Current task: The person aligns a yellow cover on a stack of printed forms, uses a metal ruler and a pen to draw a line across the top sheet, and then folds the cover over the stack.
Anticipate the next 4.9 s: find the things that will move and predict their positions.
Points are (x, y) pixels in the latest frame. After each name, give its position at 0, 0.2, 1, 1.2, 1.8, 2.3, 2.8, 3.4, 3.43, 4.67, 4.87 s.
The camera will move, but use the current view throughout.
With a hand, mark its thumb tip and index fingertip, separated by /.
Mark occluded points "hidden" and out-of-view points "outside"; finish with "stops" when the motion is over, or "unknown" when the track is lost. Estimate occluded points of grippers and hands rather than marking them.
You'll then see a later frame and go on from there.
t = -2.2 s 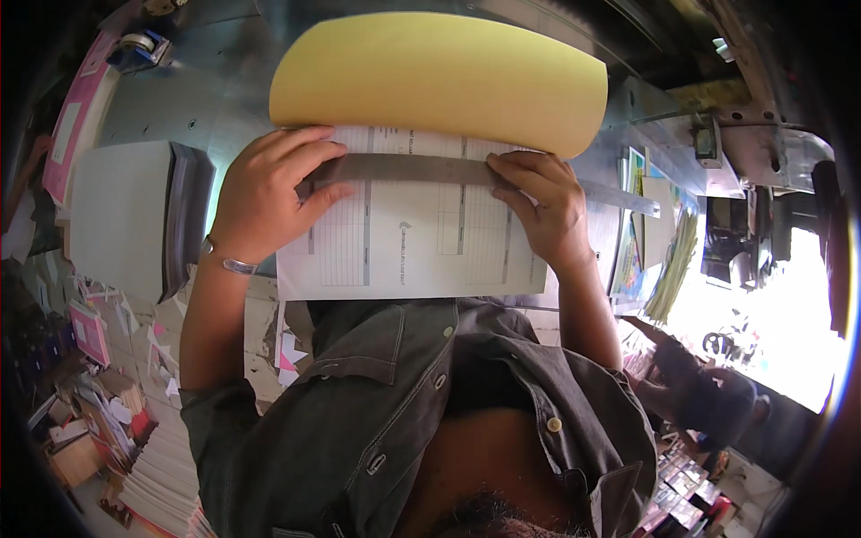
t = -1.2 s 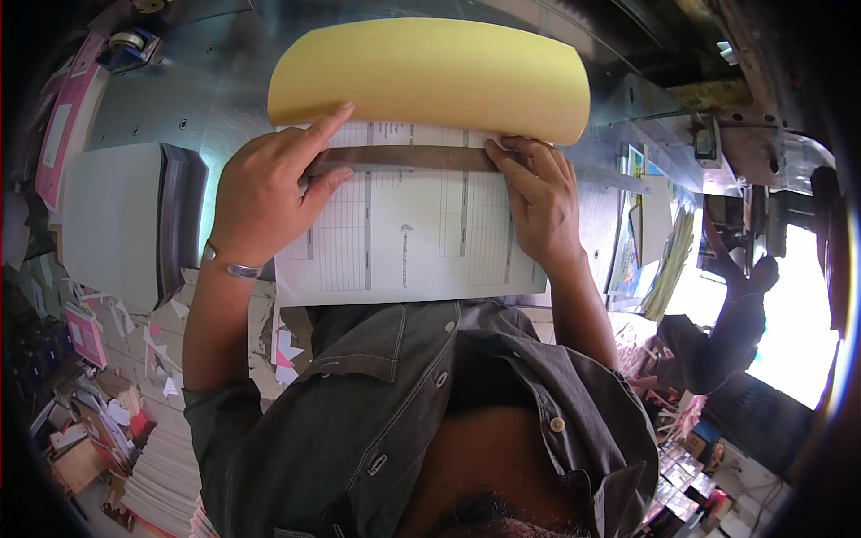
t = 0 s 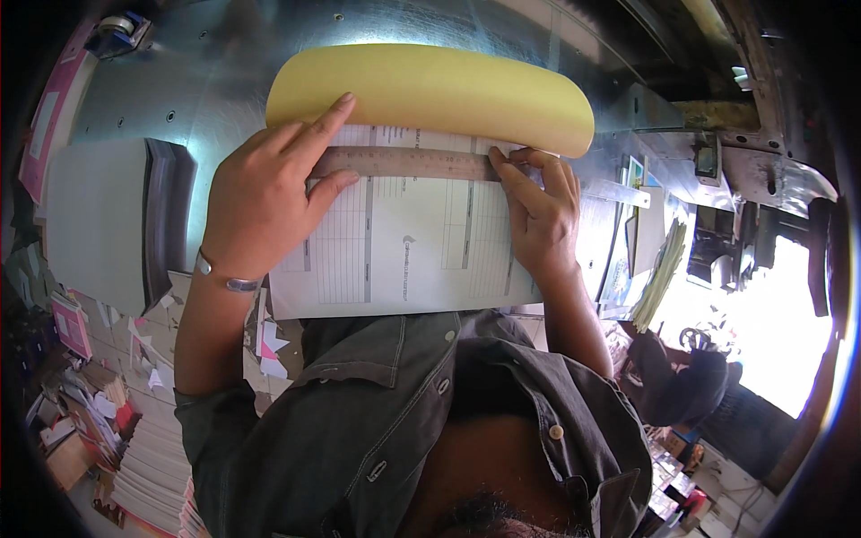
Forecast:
right hand: (512, 182)/(497, 153) (512, 183)/(497, 152) (509, 180)/(497, 152) (509, 181)/(497, 157) (509, 187)/(500, 164) (494, 198)/(482, 162) stops

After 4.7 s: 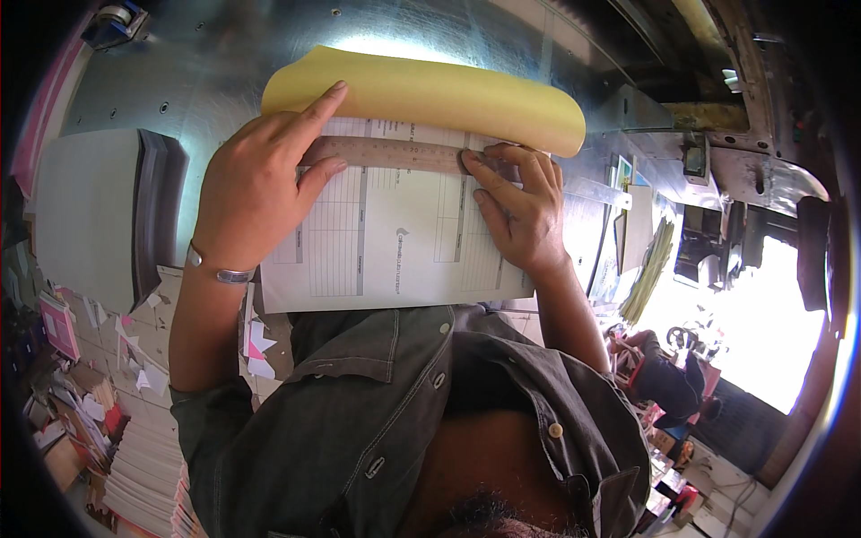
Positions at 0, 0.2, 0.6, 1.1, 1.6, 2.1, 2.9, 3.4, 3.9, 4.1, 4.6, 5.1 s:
yellow cover sheet: (425, 93) (425, 93) (425, 91) (426, 93) (425, 95) (430, 85) (427, 87) (429, 87) (424, 90) (443, 91) (438, 86) (422, 79)
metal ruler: (455, 160) (455, 160) (454, 159) (454, 158) (454, 158) (454, 158) (454, 159) (455, 159) (451, 160) (461, 162) (441, 155) (429, 154)
left hand: (329, 164)/(349, 84) (328, 165)/(347, 84) (328, 165)/(347, 87) (326, 165)/(346, 86) (327, 165)/(347, 85) (329, 164)/(348, 83) (329, 164)/(346, 83) (326, 162)/(347, 80) (325, 165)/(345, 83) (330, 164)/(350, 84) (306, 147)/(315, 74) (290, 161)/(299, 82)

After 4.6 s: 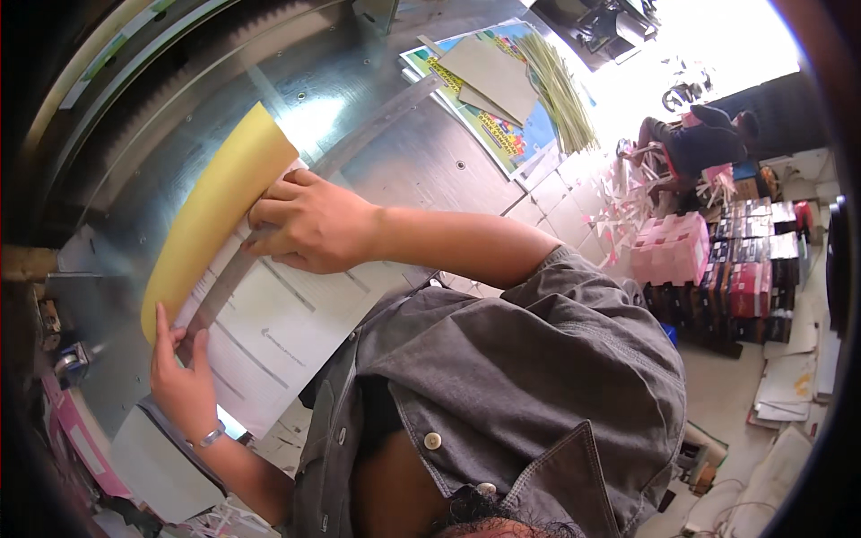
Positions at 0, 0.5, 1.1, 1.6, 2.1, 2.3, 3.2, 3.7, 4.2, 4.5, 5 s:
yellow cover sheet: (215, 213) (205, 222) (197, 220) (192, 219) (195, 224) (203, 207) (199, 211) (195, 228) (195, 224) (197, 226) (195, 233)
metal ruler: (256, 250) (251, 257) (272, 228) (260, 223) (270, 214) (269, 210) (267, 223) (257, 239) stops
blue ballpoint pen: hidden hidden hidden hidden hidden hidden (434, 66) (365, 157) (382, 165) (388, 171) (387, 170)
right hand: (279, 260)/(253, 258) (276, 268)/(250, 265) (258, 210)/(223, 189) unknown

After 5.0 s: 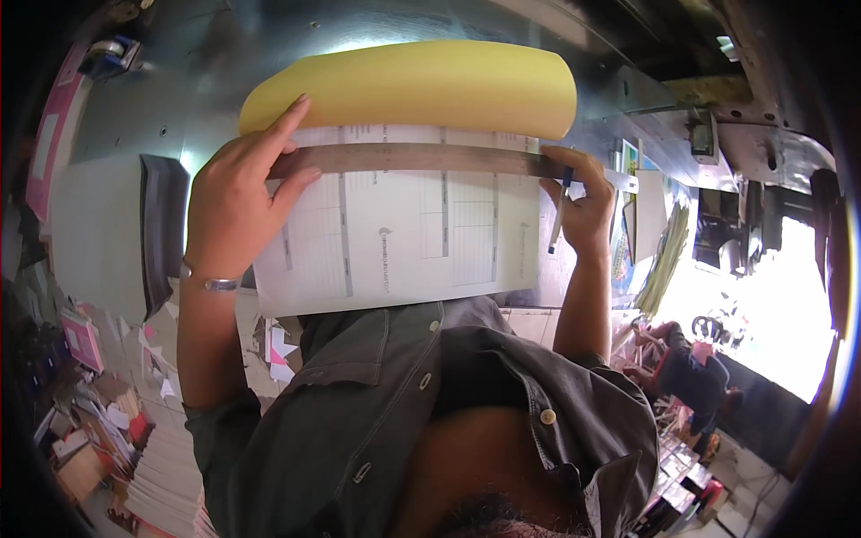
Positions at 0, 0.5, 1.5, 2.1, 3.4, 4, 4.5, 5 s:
yellow cover sheet: (412, 85) (400, 86) (401, 84) (396, 79) hidden (385, 78) (386, 73) (388, 71)
metal ruler: (447, 157) (436, 155) (438, 154) (432, 154) hidden (413, 154) stops
blue ballpoint pen: (560, 210) (561, 207) (558, 203) (530, 142) (486, 142) stops
right hand: (541, 185)/(549, 152) (542, 181)/(550, 152) (547, 182)/(553, 148) (462, 149)/(451, 118) (444, 145)/(429, 129) stops

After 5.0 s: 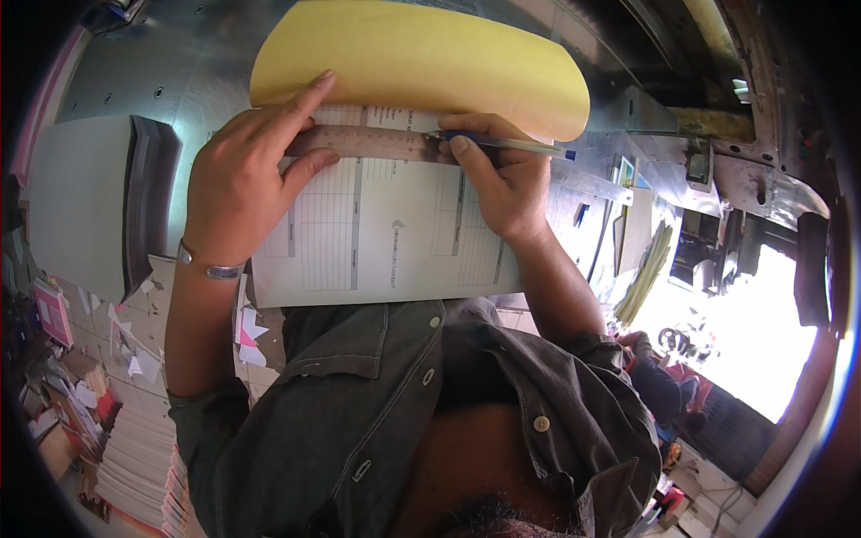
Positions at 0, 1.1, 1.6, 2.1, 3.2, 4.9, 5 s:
yellow cover sheet: (422, 58) hidden (419, 78) hidden (421, 73) hidden hidden
blue ballpoint pen: (498, 141) (500, 137) (499, 136) (499, 137) (512, 131) (497, 135) (497, 135)

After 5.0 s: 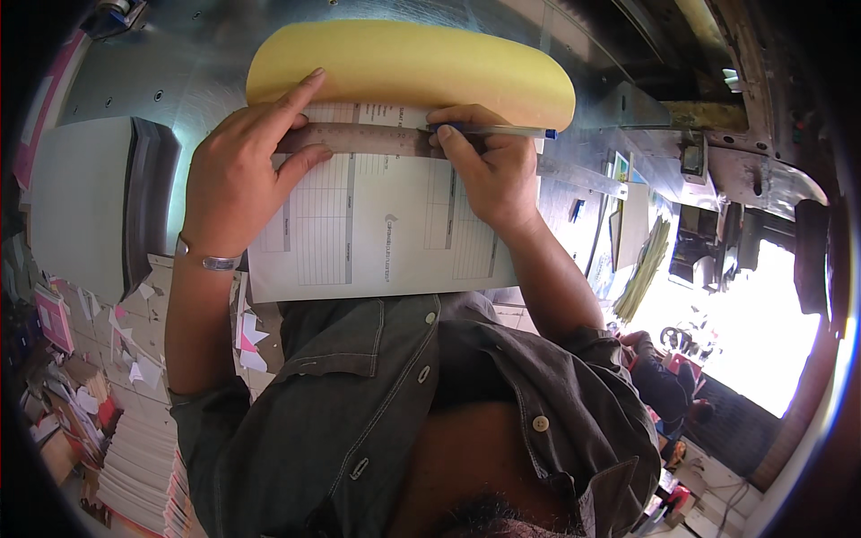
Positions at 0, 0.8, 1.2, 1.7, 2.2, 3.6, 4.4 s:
yellow cover sheet: hidden (423, 69) (422, 58) (417, 63) (416, 62) (440, 55) (450, 71)
metal ruler: hidden (442, 138) (439, 135) (436, 135) (435, 136) (453, 131) (426, 260)
blue ballpoint pen: (488, 130) (552, 130) (496, 116) (490, 118) (488, 118) (602, 197) (587, 315)
right hand: (449, 131)/(438, 121) (514, 124)/(500, 108) (443, 123)/(439, 112) (443, 126)/(435, 115) (442, 127)/(433, 114) (594, 179)/(601, 155) (579, 288)/(590, 281)

